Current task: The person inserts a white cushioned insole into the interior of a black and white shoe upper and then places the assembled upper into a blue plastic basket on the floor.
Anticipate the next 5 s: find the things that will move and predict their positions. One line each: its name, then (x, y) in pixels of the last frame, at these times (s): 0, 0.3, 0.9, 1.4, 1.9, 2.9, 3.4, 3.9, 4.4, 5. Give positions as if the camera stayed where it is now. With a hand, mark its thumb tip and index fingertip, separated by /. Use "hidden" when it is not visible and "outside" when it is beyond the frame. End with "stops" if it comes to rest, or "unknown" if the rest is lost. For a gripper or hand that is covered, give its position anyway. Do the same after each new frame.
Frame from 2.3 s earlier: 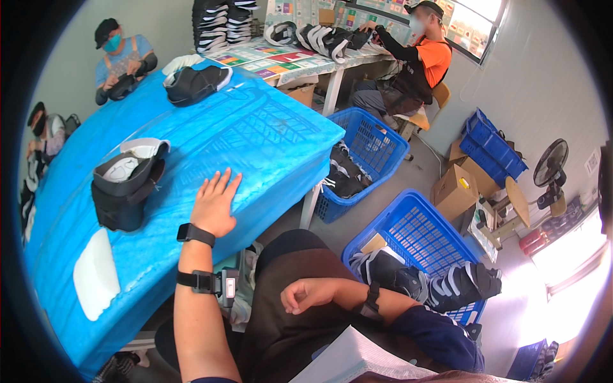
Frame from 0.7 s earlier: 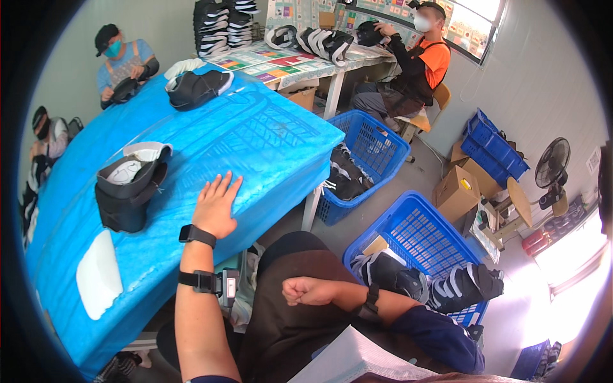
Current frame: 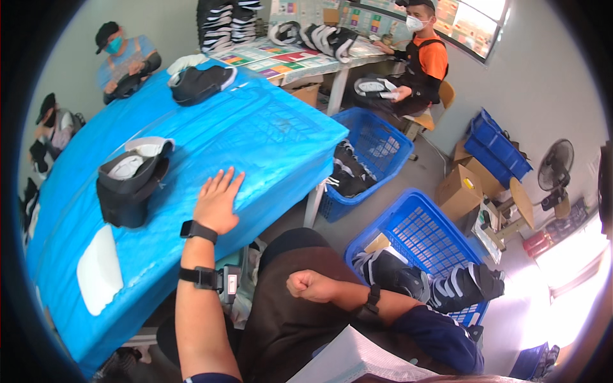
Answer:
black shoe upper with grey rim and white toe: (134, 183) (134, 183) (134, 183) (134, 178) (110, 188) (198, 220) (203, 217) (200, 217) (198, 218) (203, 216)
black shoe upper with white lining: hidden hidden (241, 94) (241, 94) (241, 94) (241, 94) (241, 94) (236, 93) (292, 64) hidden
left hand: (229, 214)/(241, 172) (239, 212)/(248, 172) (171, 171)/(144, 162) (136, 184)/(117, 177) (115, 237)/(104, 244) (159, 224)/(138, 209) (166, 218)/(142, 202) unknown
right hand: (300, 298)/(306, 287) (307, 297)/(313, 285) (309, 296)/(313, 285) (310, 298)/(312, 287) (308, 299)/(310, 287) (316, 128)/(319, 102) (283, 117)/(285, 96) (285, 98)/(289, 84) (314, 65)/(322, 71) unknown

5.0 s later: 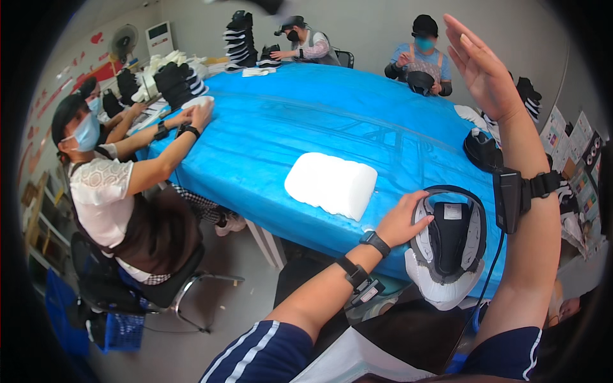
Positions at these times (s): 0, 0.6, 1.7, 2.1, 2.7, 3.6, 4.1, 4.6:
black shoe upper with grey rim and white toe: (446, 245) (447, 245) (443, 243) (441, 245) (437, 228) (444, 237) (442, 237) (442, 245)
black shoe upper with white lining: (263, 6) (114, 121) hidden hidden hidden hidden hidden hidden
black shoe upper with white toe: (482, 150) (482, 150) (482, 150) (482, 150) (488, 153) (526, 143) outside (165, 85)
left hand: (429, 219)/(424, 192) (429, 218)/(425, 191) (424, 220)/(417, 191) (421, 227)/(413, 198) (412, 231)/(406, 209) (421, 227)/(417, 207) (421, 224)/(418, 202) (419, 222)/(418, 200)
right hand: (467, 39)/(451, 19) (476, 46)/(456, 33) (501, 111)/(498, 100) (491, 182)/(500, 176) (473, 160)/(475, 143) (515, 145)/(518, 151) (403, 29)/(427, 9) (436, 35)/(451, 14)

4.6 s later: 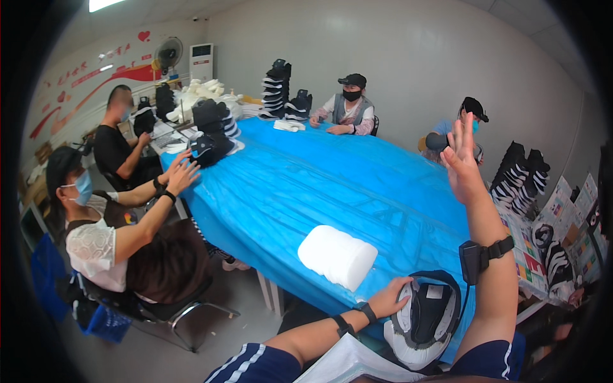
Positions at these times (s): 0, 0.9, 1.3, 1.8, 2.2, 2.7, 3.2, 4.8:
black shoe upper with grey rim and white toe: (424, 318) (416, 308) outside outside outside outside (354, 360) (355, 360)
left hand: (408, 296)/(410, 278) (389, 284)/(395, 266) (361, 366)/(375, 344) (351, 373)/(369, 357) (332, 382)/(349, 360) (325, 368)/(331, 363) (324, 342)/(326, 320) (324, 361)/(333, 343)
right hand: (445, 147)/(466, 115) outside/(426, 381) outside outside outside outside (359, 381)/(374, 371) outside

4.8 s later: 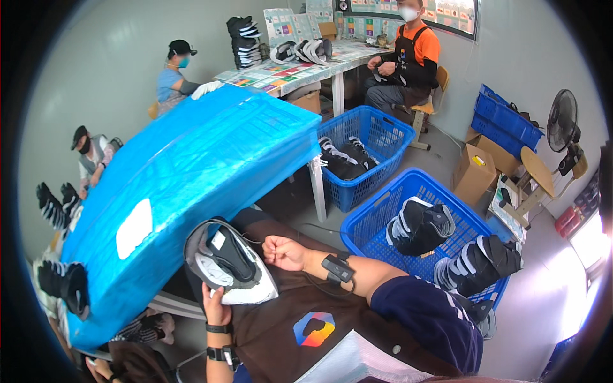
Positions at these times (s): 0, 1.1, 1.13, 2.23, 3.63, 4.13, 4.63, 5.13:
black shoe upper with grey rim and white toe: (226, 261) (229, 261) (229, 261) (221, 263) (203, 261) stops
left hand: (221, 288)/(210, 272) (221, 287)/(209, 271) (221, 287)/(209, 272) (214, 287)/(205, 272) (255, 320)/(230, 292) (271, 339)/(246, 316) (272, 342)/(254, 323) (270, 340)/(259, 321)
right hand: (274, 255)/(274, 247) (273, 261)/(277, 251) (273, 262)/(277, 251) (259, 257)/(260, 247) (250, 308)/(248, 294) (261, 329)/(271, 316) (265, 332)/(277, 319) (268, 331)/(278, 319)

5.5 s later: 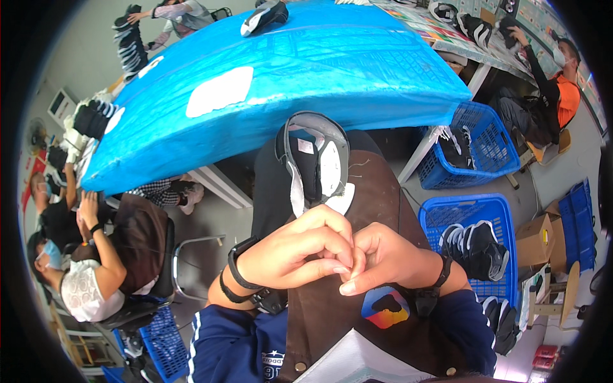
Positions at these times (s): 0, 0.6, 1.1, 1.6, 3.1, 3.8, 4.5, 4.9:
left hand: (342, 273)/(346, 263) (342, 278)/(348, 273) (343, 277)/(349, 272) (342, 275)/(346, 270) (343, 280)/(345, 276) (335, 274)/(341, 267) (297, 305)/(303, 301) outside
right hand: (347, 290)/(357, 278) (345, 291)/(346, 279) (348, 292)/(358, 281) (346, 292)/(354, 281) (350, 293)/(345, 281) (342, 289)/(347, 279) (406, 306)/(408, 293) outside

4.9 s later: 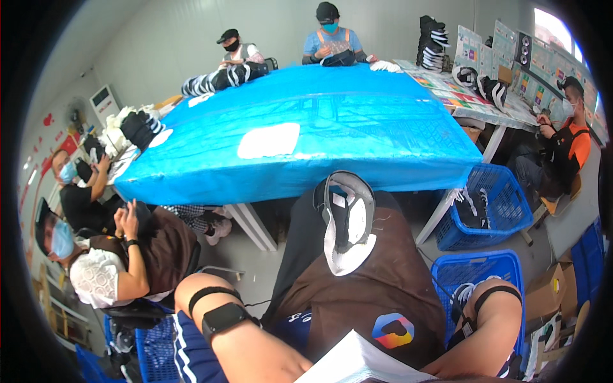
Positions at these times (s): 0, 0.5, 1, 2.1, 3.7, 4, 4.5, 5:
black shoe upper with grey rim and white toe: (347, 220) (347, 220) (347, 220) (349, 219) (336, 206) (331, 205) (335, 205) (335, 219)
left hand: outside outside outside (349, 235)/(331, 208) (314, 234)/(319, 232) (318, 243)/(324, 239) (321, 244)/(324, 241) (327, 249)/(326, 246)
right hand: outside outside (514, 379)/(508, 372) (400, 227)/(403, 210) (377, 204)/(363, 199) (356, 211)/(352, 200) (358, 219)/(358, 214) (374, 226)/(371, 223)

